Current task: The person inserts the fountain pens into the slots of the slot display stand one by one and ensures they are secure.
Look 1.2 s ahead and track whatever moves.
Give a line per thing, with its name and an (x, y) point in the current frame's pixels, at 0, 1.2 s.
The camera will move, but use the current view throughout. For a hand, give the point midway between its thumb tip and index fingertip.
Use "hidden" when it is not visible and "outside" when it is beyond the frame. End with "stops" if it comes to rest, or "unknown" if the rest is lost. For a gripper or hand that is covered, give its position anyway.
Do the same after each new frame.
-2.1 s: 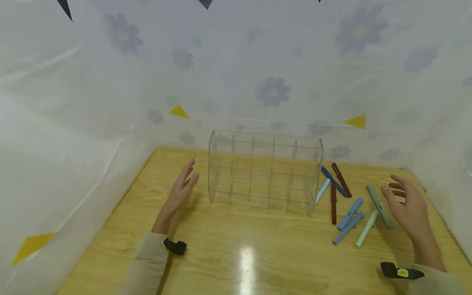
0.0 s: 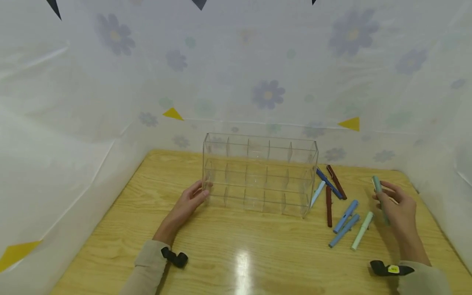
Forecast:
sage green fountain pen: (381, 199) (352, 173)
right hand: (380, 186) (363, 156)

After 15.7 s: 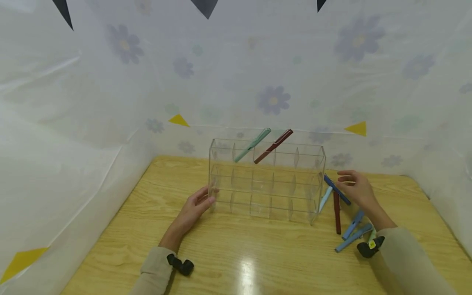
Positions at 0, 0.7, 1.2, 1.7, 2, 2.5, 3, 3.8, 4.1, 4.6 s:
dark blue fountain pen: (337, 189) (337, 188) (341, 182) (351, 179) (356, 178) (359, 173) (351, 161) (329, 136) (317, 135) (301, 142)
right hand: (339, 178) (335, 184) (341, 178) (352, 172) (358, 168) (359, 159) (358, 143) (345, 121) (332, 121) (317, 127)

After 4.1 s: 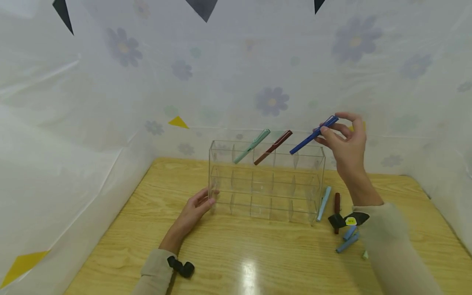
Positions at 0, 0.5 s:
dark blue fountain pen: (314, 135) (299, 143)
right hand: (331, 121) (316, 127)

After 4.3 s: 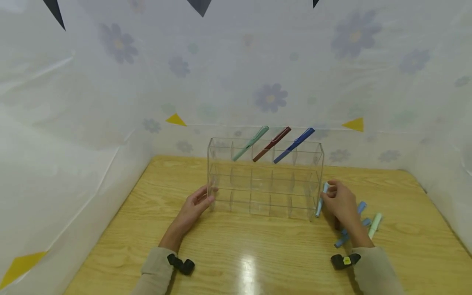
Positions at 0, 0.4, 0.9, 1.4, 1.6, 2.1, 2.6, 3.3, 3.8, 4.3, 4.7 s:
pale sky-blue fountain pen: (322, 199) (322, 199) (324, 201) (330, 191) (334, 185) (342, 179) (345, 172) (322, 168) (295, 157) (274, 158) (262, 163)
right hand: (326, 188) (325, 192) (325, 193) (333, 183) (338, 178) (350, 167) (359, 160) (338, 158) (314, 148) (292, 149) (279, 154)

